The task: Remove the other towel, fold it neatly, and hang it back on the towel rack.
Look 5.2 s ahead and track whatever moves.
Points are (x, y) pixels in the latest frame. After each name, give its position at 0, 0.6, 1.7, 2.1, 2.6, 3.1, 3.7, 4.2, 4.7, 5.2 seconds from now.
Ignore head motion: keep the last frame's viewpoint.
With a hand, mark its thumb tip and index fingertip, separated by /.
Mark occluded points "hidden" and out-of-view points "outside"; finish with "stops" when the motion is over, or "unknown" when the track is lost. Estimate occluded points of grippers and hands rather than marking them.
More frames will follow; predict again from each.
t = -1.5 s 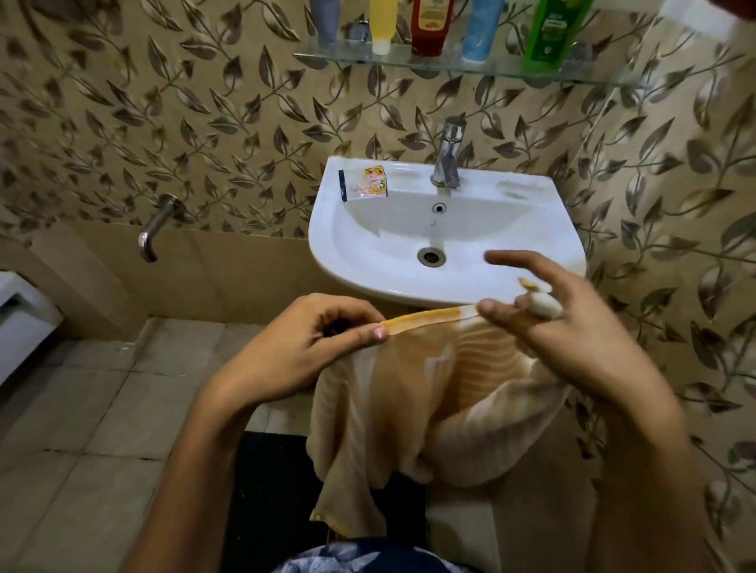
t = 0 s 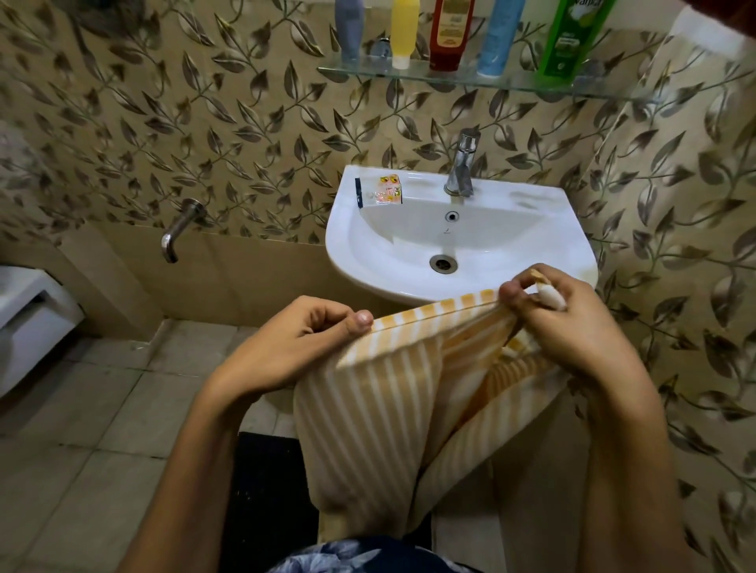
yellow and white striped towel: (413, 402) (394, 449) (398, 454) (404, 455) (381, 464) (375, 455) (382, 431) (374, 431) (381, 427) (377, 436)
left hand: (382, 312)/(356, 357) (397, 341)/(385, 367) (374, 368)/(367, 395) (377, 373)/(362, 400) (382, 390)/(342, 408) (380, 369)/(355, 403) (375, 353)/(362, 378) (375, 354)/(359, 378) (358, 341)/(361, 343) (373, 333)/(379, 328)
right hand: (496, 281)/(502, 298) (384, 337)/(401, 354) (426, 340)/(434, 358) (442, 356)/(444, 355) (393, 366)/(402, 379) (399, 387)/(391, 370) (399, 351)/(410, 368) (391, 365)/(383, 338) (384, 342)/(397, 351) (372, 332)/(379, 341)

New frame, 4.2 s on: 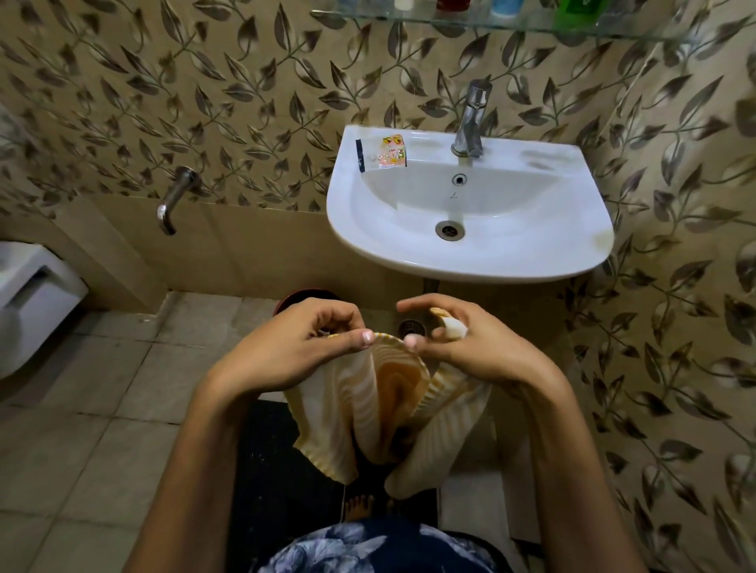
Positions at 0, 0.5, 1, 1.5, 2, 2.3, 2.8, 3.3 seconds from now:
yellow and white striped towel: (384, 408) (390, 402) (387, 413) (383, 404) (375, 394) (376, 393) (379, 405) (370, 388)
left hand: (383, 330)/(367, 354) (365, 317)/(368, 318) (380, 308)/(387, 303) (402, 312)/(396, 303) (378, 301)/(378, 268) (360, 288)/(358, 246) (336, 284)/(336, 255) (320, 274)/(319, 257)
right hand: (400, 339)/(391, 312) (392, 316)/(405, 325) (379, 307)/(387, 316) (384, 295)/(388, 303) (382, 346)/(386, 323) (383, 365)/(353, 313) (367, 384)/(359, 331) (373, 369)/(374, 365)

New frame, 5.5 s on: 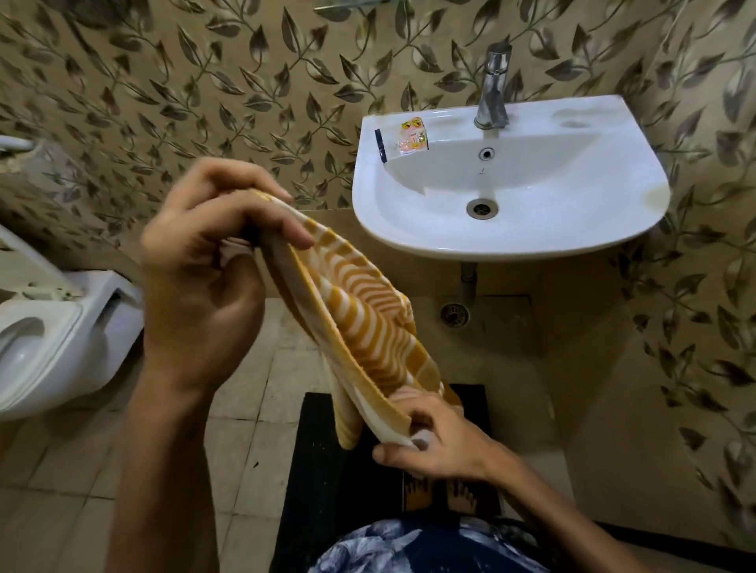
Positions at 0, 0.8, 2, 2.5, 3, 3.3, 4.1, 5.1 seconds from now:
yellow and white striped towel: (352, 325) (370, 387) (359, 382) (343, 385) (349, 396) (397, 398) (404, 391) (422, 410)
left hand: (259, 245)/(296, 228) (317, 285)/(327, 262) (312, 302)/(334, 280) (229, 289)/(241, 281) (238, 328)/(252, 318) (402, 396)/(405, 289) (340, 321)/(356, 309) (402, 358)/(422, 376)
right hand: (368, 450)/(394, 444) (365, 356)/(387, 365) (402, 433)/(392, 399) (415, 405)/(428, 398) (444, 386)/(466, 394) (413, 381)/(459, 383) (468, 375)/(479, 371) (458, 420)/(493, 391)

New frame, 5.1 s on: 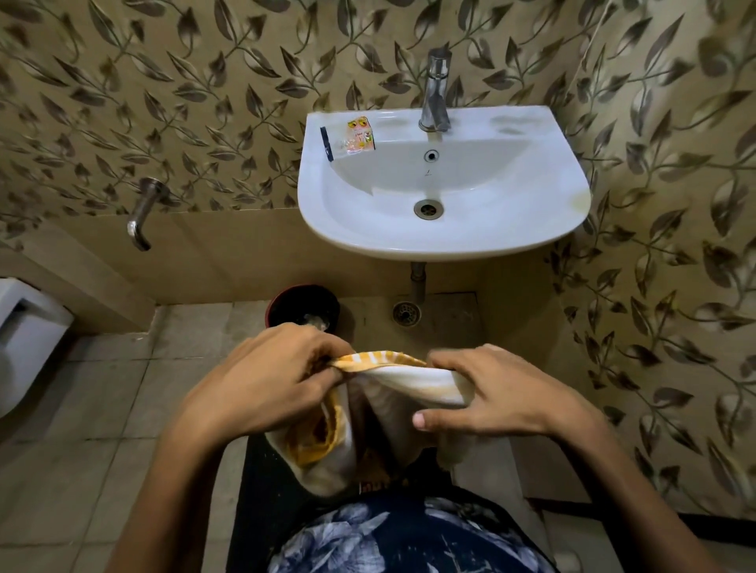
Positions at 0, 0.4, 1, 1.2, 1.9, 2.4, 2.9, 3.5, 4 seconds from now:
yellow and white striped towel: (372, 413) (341, 407) (338, 400) (345, 401) (351, 370) (360, 372) (352, 374) (351, 360) (354, 396)
left hand: (351, 362)/(371, 379) (302, 352)/(325, 339) (314, 356)/(362, 333) unknown
right hand: (408, 420)/(441, 389) (449, 418)/(477, 412) (378, 402)/(380, 389) (386, 388)/(391, 394) (432, 321)/(408, 325) (429, 312)/(418, 306) (458, 307)/(450, 307) (492, 293)/(489, 283) (491, 297)/(491, 286)

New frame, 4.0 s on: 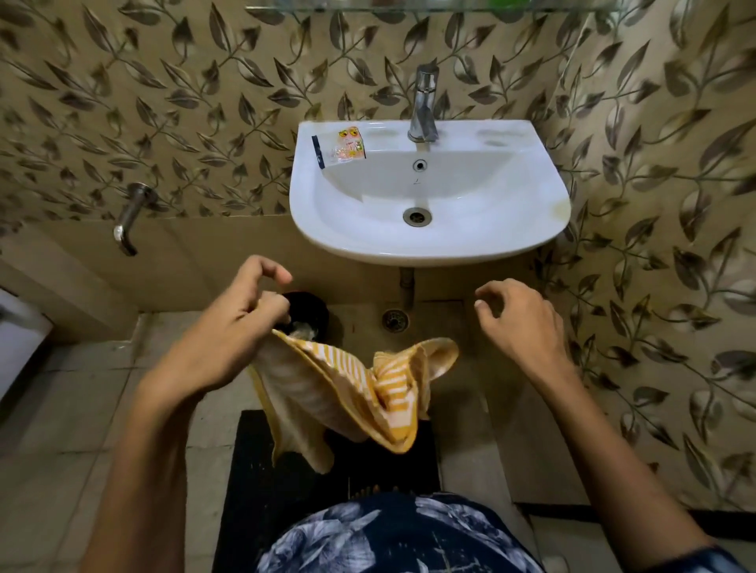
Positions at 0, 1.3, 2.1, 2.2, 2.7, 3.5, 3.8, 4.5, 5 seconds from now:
yellow and white striped towel: (348, 390) (393, 369) (379, 349) (372, 359) (365, 352) (349, 354) (338, 346) (346, 378) (369, 371)
left hand: (300, 295)/(298, 280) (376, 319)/(352, 305) (379, 281)/(384, 266) (401, 273)/(363, 239) (329, 221)/(335, 219) (330, 239)/(323, 232) (342, 243)/(334, 238) (336, 261)/(343, 272) (340, 276)/(330, 252)
right hand: (479, 298)/(478, 288) (369, 261)/(359, 250) (402, 220)/(410, 200) (384, 235)/(401, 211) (386, 330)/(380, 314) (347, 308)/(354, 278) (335, 268)/(357, 266) (344, 264)/(349, 268) (390, 268)/(365, 269)

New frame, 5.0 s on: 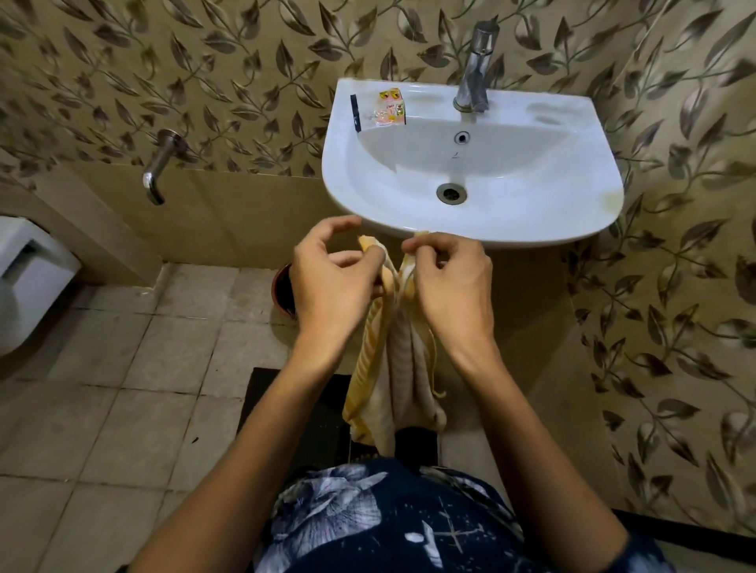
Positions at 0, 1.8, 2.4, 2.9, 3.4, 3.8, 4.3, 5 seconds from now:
yellow and white striped towel: (395, 352) hidden hidden hidden hidden (402, 401) (386, 397) (422, 362)

